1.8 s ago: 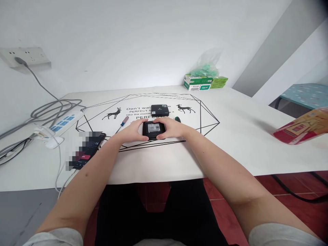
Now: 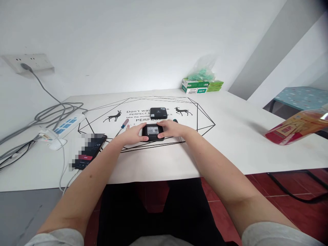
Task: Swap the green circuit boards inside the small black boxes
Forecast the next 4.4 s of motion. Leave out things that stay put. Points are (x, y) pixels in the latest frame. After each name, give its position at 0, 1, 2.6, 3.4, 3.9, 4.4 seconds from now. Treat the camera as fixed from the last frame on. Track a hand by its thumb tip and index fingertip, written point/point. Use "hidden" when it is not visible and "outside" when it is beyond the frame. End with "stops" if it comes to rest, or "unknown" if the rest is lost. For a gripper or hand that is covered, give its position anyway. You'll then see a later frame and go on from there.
green-handled screwdriver: (176, 122) (173, 122) (170, 118) stops
left hand: (148, 138)/(146, 124) (135, 124)/(135, 125) (141, 122)/(143, 125) unknown
right hand: (156, 138)/(155, 126) (169, 124)/(174, 123) (166, 121)/(171, 120) stops

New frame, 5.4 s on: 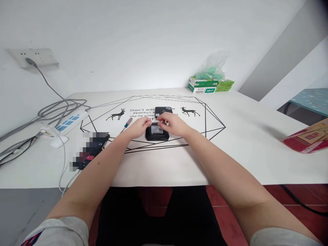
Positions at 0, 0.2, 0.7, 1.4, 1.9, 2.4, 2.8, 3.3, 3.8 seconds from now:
green-handled screwdriver: hidden hidden hidden hidden (181, 126) (178, 117) (177, 110) (174, 109) (174, 108)
left hand: (149, 122)/(149, 126) (154, 121)/(154, 126) (153, 121)/(152, 121) (153, 125)/(151, 124) (150, 144)/(148, 122) (154, 143)/(153, 119) (158, 142)/(157, 117) (157, 146)/(154, 123) (156, 144)/(152, 123)
right hand: (160, 123)/(157, 122) (155, 124)/(154, 124) (161, 122)/(159, 125) (166, 125)/(163, 128) (173, 121)/(177, 116) (176, 111)/(178, 106) (177, 102)/(181, 95) (173, 104)/(177, 95) (172, 105)/(176, 96)

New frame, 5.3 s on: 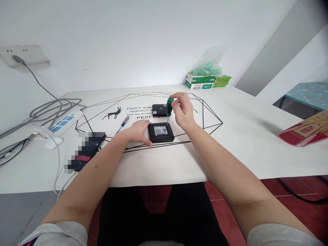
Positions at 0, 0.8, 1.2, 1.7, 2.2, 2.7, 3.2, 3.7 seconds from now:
green-handled screwdriver: (169, 109) (169, 109) (169, 111) (169, 111) (169, 111) (167, 111) (168, 110) (160, 116)
right hand: (171, 101)/(169, 99) (170, 100)/(171, 99) (169, 101)/(170, 100) (173, 99)/(167, 100) (164, 105)/(170, 101) (163, 106)/(166, 100) (164, 105)/(168, 98) (155, 112)/(159, 102)

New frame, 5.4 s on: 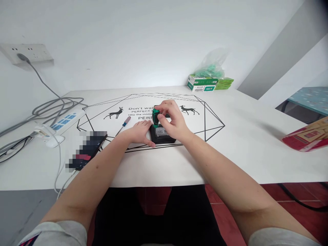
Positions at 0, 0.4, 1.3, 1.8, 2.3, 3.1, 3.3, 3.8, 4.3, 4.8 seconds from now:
small black box: (163, 134) (163, 134) (163, 134) (163, 134) (163, 134) (163, 134) (163, 134) (163, 134) (168, 138) (169, 139)
green-handled screwdriver: (156, 120) (160, 120) (157, 120) (159, 119) (158, 121) (156, 119) (158, 121) (160, 117) (164, 112) (165, 112)
left hand: (155, 146)/(155, 123) (155, 146)/(156, 120) (155, 146)/(154, 125) (155, 146)/(154, 124) (154, 146)/(154, 124) (156, 146)/(154, 123) (156, 147)/(155, 123) (156, 147)/(155, 124) (162, 154)/(161, 127) (162, 154)/(162, 125)
right hand: (159, 115)/(155, 110) (153, 120)/(159, 112) (160, 114)/(154, 110) (157, 116)/(161, 110) (160, 115)/(154, 111) (159, 115)/(153, 108) (157, 116)/(158, 110) (158, 114)/(163, 103) (162, 110)/(166, 100) (163, 110)/(166, 100)

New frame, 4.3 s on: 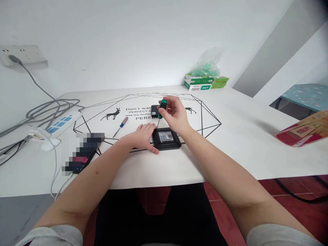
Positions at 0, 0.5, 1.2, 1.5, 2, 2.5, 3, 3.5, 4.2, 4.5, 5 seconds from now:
green-handled screwdriver: (161, 112) (162, 112) (159, 114) (161, 115) (160, 116) (159, 115) (161, 115) (160, 116) (159, 115) (162, 115) (178, 106)
left hand: (160, 154)/(159, 127) (160, 154)/(159, 125) (159, 154)/(160, 126) (159, 154)/(159, 126) (159, 153)/(159, 127) (158, 153)/(160, 127) (158, 153)/(159, 127) (158, 153)/(159, 127) (159, 153)/(160, 127) (161, 155)/(160, 123) (171, 152)/(167, 123)
right hand: (159, 110)/(163, 100) (160, 110)/(163, 100) (159, 109)/(160, 103) (160, 109)/(162, 105) (157, 110)/(160, 105) (160, 108)/(159, 104) (159, 108)/(163, 105) (161, 112)/(158, 106) (156, 112)/(159, 105) (155, 112)/(161, 104) (173, 97)/(180, 91)

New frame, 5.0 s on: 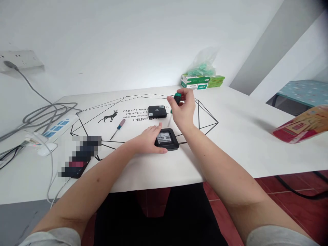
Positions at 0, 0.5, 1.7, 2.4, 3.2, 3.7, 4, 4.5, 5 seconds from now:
small black box: (166, 139) (155, 125) (139, 115) stops
small black box: (157, 111) (157, 111) (157, 111) (157, 111) (154, 112) (153, 113) (151, 112) (152, 126) (156, 140)
green-handled screwdriver: (174, 107) (170, 111) hidden hidden (174, 127) (174, 127) (174, 127) (174, 127) (169, 113)
left hand: (168, 152)/(164, 124) (161, 129)/(153, 111) (134, 120)/(132, 116) (144, 126)/(145, 117) (135, 119)/(135, 117) (138, 119)/(135, 113) (153, 126)/(145, 107) (154, 141)/(154, 113) (157, 151)/(161, 128)
right hand: (169, 97)/(175, 91) (167, 113)/(168, 112) (164, 119)/(166, 119) (164, 119)/(164, 110) (151, 120)/(151, 109) (153, 124)/(152, 109) (151, 119)/(155, 95) (161, 108)/(160, 111) (165, 107)/(167, 99)

